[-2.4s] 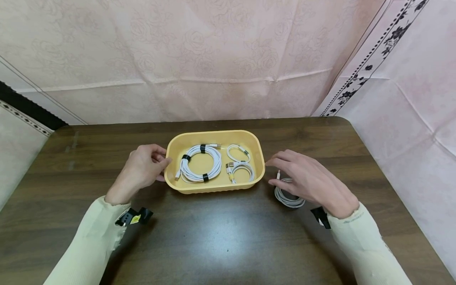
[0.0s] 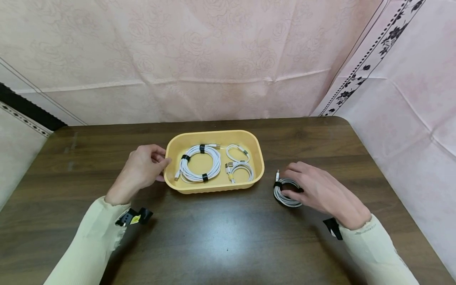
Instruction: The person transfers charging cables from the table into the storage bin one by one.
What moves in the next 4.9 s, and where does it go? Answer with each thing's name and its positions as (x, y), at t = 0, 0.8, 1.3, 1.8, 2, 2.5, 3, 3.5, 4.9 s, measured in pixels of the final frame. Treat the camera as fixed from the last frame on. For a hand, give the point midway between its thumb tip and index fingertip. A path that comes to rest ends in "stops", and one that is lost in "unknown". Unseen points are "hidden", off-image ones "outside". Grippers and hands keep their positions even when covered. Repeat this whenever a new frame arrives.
right hand: (280, 187) (282, 192) (281, 197) (282, 202) (283, 204) (286, 206) (289, 205) (290, 206) (290, 202)

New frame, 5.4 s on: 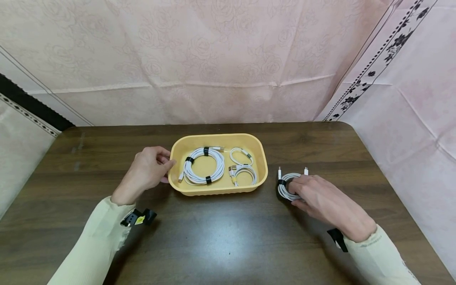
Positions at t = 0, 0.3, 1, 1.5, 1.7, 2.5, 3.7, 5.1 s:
coiled gray charging cable with black strap: (292, 187) (293, 185) (294, 179) (292, 177) (292, 175) (290, 170) (281, 163) (271, 160)
right hand: (294, 202) (293, 201) (294, 196) (292, 192) (291, 190) (289, 183) (280, 178) (272, 173)

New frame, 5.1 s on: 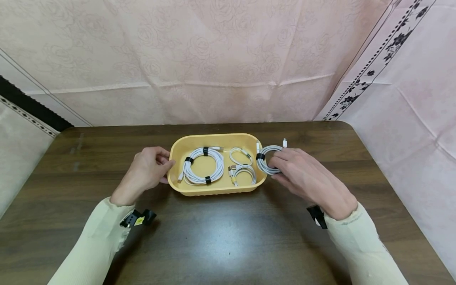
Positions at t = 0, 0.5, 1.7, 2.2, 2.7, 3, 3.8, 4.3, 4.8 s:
coiled gray charging cable with black strap: (271, 160) (268, 158) (261, 155) (258, 153) (254, 154) (252, 154) (246, 153) (243, 153) (241, 154)
right hand: (272, 173) (269, 172) (262, 168) (258, 167) (256, 167) (254, 167) (248, 167) (245, 167) (242, 167)

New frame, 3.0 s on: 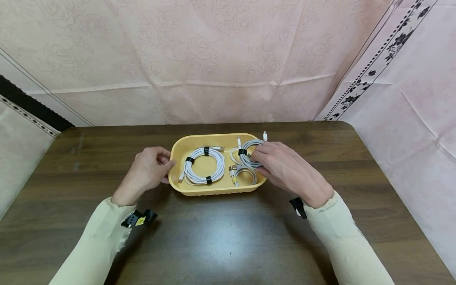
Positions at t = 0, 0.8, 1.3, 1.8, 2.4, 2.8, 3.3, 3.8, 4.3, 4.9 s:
coiled gray charging cable with black strap: (253, 154) (247, 153) (244, 154) (242, 154) (237, 154) (235, 154) (232, 153) (229, 153) (225, 152) (222, 153)
right hand: (255, 167) (249, 167) (246, 168) (243, 167) (240, 168) (237, 167) (235, 167) (233, 167) (228, 166) (226, 166)

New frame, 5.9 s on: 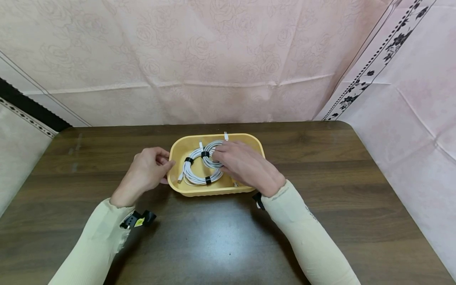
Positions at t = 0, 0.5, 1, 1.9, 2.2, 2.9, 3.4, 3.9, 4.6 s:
coiled gray charging cable with black strap: (216, 154) (210, 155) (206, 156) (203, 159) stops
right hand: (220, 168) (214, 170) (210, 171) (207, 172) (207, 173) (206, 174) (203, 174) (203, 176) unknown

